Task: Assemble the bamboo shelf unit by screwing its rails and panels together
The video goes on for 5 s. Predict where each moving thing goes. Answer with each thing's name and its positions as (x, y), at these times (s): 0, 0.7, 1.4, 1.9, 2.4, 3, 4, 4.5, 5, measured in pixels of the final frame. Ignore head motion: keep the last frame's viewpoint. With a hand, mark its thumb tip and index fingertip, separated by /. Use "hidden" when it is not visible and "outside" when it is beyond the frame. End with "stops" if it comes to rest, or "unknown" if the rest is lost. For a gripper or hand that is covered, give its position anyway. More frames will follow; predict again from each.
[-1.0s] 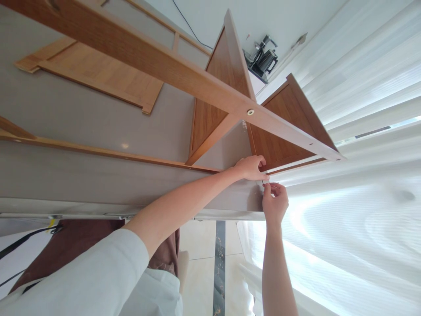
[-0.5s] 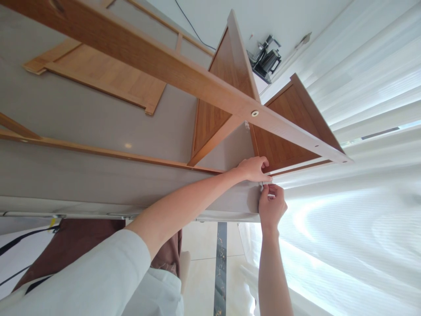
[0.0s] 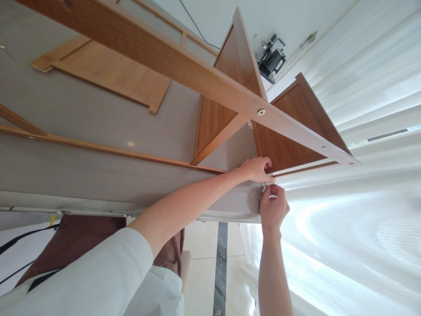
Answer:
small bamboo shelf panel: (109, 72) (109, 72) (109, 72) (109, 72) (109, 72) (109, 72) (119, 49) (115, 30) outside
metal hex key: (267, 190) (267, 189) (270, 189) (273, 190) (248, 190) (165, 132) hidden hidden (136, 109)
left hand: (274, 181)/(270, 168) (275, 181)/(271, 168) (270, 183)/(267, 169) (264, 186)/(262, 178) (163, 200)/(152, 227) unknown
right hand: (268, 188)/(269, 187) (270, 186)/(271, 189) (273, 191)/(273, 190) (272, 191)/(273, 190) (251, 191)/(257, 187) (166, 143)/(164, 132) (164, 84)/(170, 85) (155, 96)/(156, 99) (129, 101)/(125, 104)

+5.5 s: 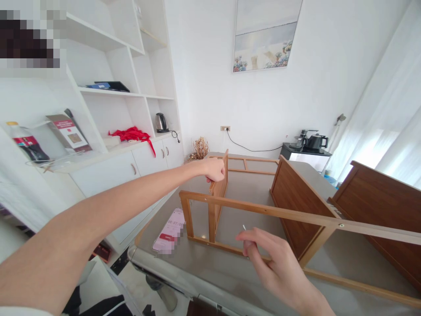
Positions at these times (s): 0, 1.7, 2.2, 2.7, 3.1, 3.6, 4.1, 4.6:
small bamboo shelf panel: (221, 190) (203, 179) (204, 177) (206, 176) (207, 174) (207, 171) (207, 170) (208, 173)
metal hex key: (245, 232) (209, 194) (211, 195) (213, 196) (214, 197) (213, 196) (214, 197) (217, 196)
small metal screw: hidden hidden hidden hidden (178, 168) (187, 176) (199, 187) hidden
left hand: (225, 180)/(221, 179) (197, 173)/(197, 173) (183, 195)/(184, 193) (182, 191)/(182, 189) (175, 170)/(176, 170) (180, 193)/(190, 193) (190, 193)/(198, 191) (194, 204)/(202, 208)
right hand: (249, 244)/(237, 244) (211, 196)/(203, 190) unknown

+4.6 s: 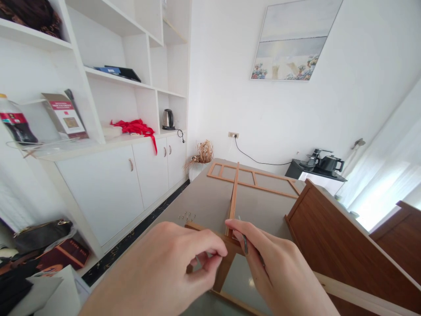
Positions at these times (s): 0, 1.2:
left hand: (212, 256)/(223, 264) (204, 259)/(214, 276)

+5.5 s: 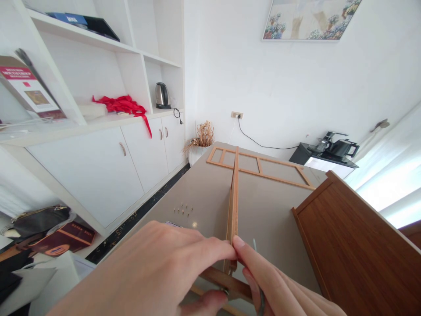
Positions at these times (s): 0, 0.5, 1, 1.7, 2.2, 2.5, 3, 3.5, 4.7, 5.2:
small bamboo shelf panel: hidden hidden (224, 205) (213, 200) (214, 201) (220, 203) (230, 198) (233, 196) (242, 192) (242, 190)
metal hex key: hidden hidden (244, 264) (233, 232) (236, 234) (237, 231) (236, 227) (233, 231) (238, 232) (240, 230)
small metal screw: hidden hidden (231, 287) (231, 291) (231, 294) (231, 296) hidden hidden (228, 289) (226, 288)

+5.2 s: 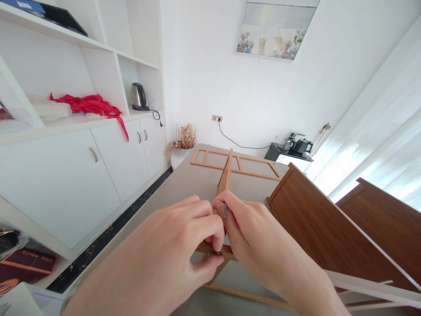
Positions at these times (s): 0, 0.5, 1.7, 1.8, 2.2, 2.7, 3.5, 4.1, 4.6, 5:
small bamboo shelf panel: (225, 179) (227, 180) (230, 184) (232, 184) (243, 208) (250, 190) (247, 131) (244, 68) (223, 174) (216, 201)
metal hex key: (225, 210) (225, 209) (224, 207) (225, 203) (249, 176) hidden hidden outside (279, 192) (253, 186)
left hand: (206, 248)/(210, 255) (210, 245)/(215, 269) (217, 258)/(219, 235) (220, 260)/(225, 245) (227, 272)/(224, 260) (215, 233)/(213, 205) (221, 194)/(223, 161) (218, 113)/(207, 122) (237, 165)/(227, 160) (234, 190)/(225, 184)
right hand: (228, 216)/(229, 229) (228, 210)/(229, 226) (231, 209)/(224, 219) (232, 208)/(224, 215) (257, 181)/(251, 186) (282, 139)/(272, 146) unknown

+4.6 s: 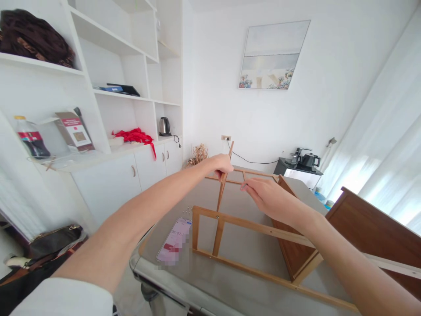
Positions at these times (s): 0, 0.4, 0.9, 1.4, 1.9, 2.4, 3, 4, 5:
small bamboo shelf panel: (224, 181) (220, 200) (219, 203) (218, 206) (220, 198) (220, 199) (222, 201) (222, 201) (222, 193)
metal hex key: (243, 184) (235, 184) (228, 182) (222, 181) (217, 180) (218, 183) (219, 183) (220, 185) (237, 170)
left hand: (232, 175)/(227, 172) (232, 192)/(227, 189) (231, 200)/(227, 198) (232, 198)/(222, 200) (219, 227)/(215, 212) (220, 221)/(214, 211) (220, 222)/(218, 213) (215, 220)/(223, 213) (215, 219)/(217, 217)
right hand: (247, 186)/(242, 194) (242, 184)/(240, 192) (235, 173)/(230, 178) (224, 182)/(222, 183) (221, 182)/(219, 184) (224, 185)/(219, 185) (226, 187)/(221, 187) (226, 186)/(222, 186) (235, 174)/(240, 184)

